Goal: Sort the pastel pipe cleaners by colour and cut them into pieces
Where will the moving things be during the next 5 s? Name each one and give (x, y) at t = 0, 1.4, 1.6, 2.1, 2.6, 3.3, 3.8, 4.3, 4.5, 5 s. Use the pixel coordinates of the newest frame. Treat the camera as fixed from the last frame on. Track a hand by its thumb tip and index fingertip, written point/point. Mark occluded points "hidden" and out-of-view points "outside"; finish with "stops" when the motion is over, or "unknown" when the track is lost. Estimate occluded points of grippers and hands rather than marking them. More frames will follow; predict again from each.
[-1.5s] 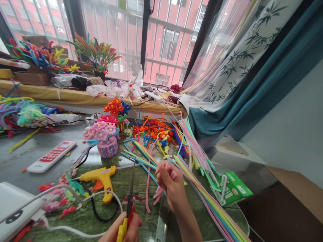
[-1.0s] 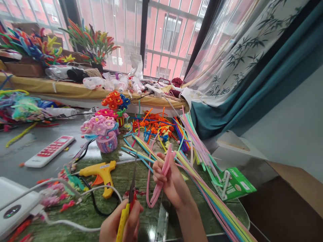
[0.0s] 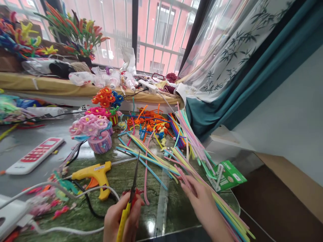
scissors with red and yellow handles: (131, 198) (121, 198) (121, 198) (121, 195) (128, 196) (133, 183) (138, 179) (136, 182) stops
bundle of short pink pipe cleaners: (185, 180) (137, 180) (143, 177) (146, 179) (152, 193) (148, 216) (149, 200) stops
single long pink pipe cleaner: (146, 171) (142, 162) hidden hidden hidden hidden hidden (159, 152) (151, 164) (146, 126)
left hand: (142, 198)/(142, 208) (131, 196)/(133, 210) (132, 195)/(134, 209) (131, 194)/(134, 207) (137, 191)/(140, 192) (136, 187)/(136, 182) (138, 189)/(135, 183) (141, 192)/(135, 185) (140, 191)/(134, 185) (138, 192)/(133, 184)
right hand: (183, 182)/(178, 179) (149, 174)/(146, 178) (153, 171)/(151, 176) (155, 175)/(150, 162) (147, 180)/(145, 169) (147, 170)/(148, 165) (158, 168)/(152, 169) (168, 152)/(163, 154) (162, 158)/(157, 158) (174, 131)/(169, 130)

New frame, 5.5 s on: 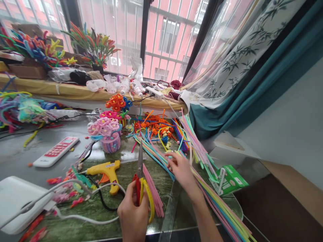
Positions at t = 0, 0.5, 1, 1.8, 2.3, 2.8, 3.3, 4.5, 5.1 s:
scissors with red and yellow handles: (140, 179) (141, 179) (141, 180) (142, 177) (141, 162) (139, 146) (137, 145) (138, 145) (141, 146)
small bunch of long pink pipe cleaners: hidden hidden (153, 151) (166, 138) (172, 134) (159, 146) (159, 151) (164, 158) (158, 149)
left hand: (146, 189)/(140, 183) (146, 189)/(142, 184) (145, 188)/(142, 184) (154, 185)/(144, 179) unknown
right hand: (169, 159)/(165, 156) (159, 157)/(158, 154) (156, 155)/(155, 156) (164, 138)/(163, 140) (171, 138)/(166, 138) (165, 156)/(159, 162) (168, 167)/(161, 172) (175, 171)/(171, 175) (161, 155)/(158, 163)

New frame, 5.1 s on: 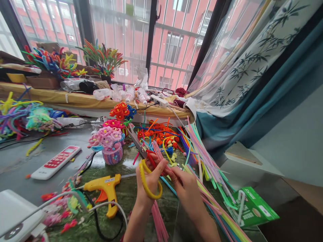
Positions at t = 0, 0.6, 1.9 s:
scissors with red and yellow handles: (145, 160) (140, 161) (122, 165)
small bunch of long pink pipe cleaners: (164, 164) (165, 170) (160, 179)
left hand: (166, 160)/(161, 161) (159, 156)/(159, 164) (151, 162)/(150, 168)
right hand: (167, 171)/(164, 180) (168, 172)/(165, 181) (169, 194)/(167, 215)

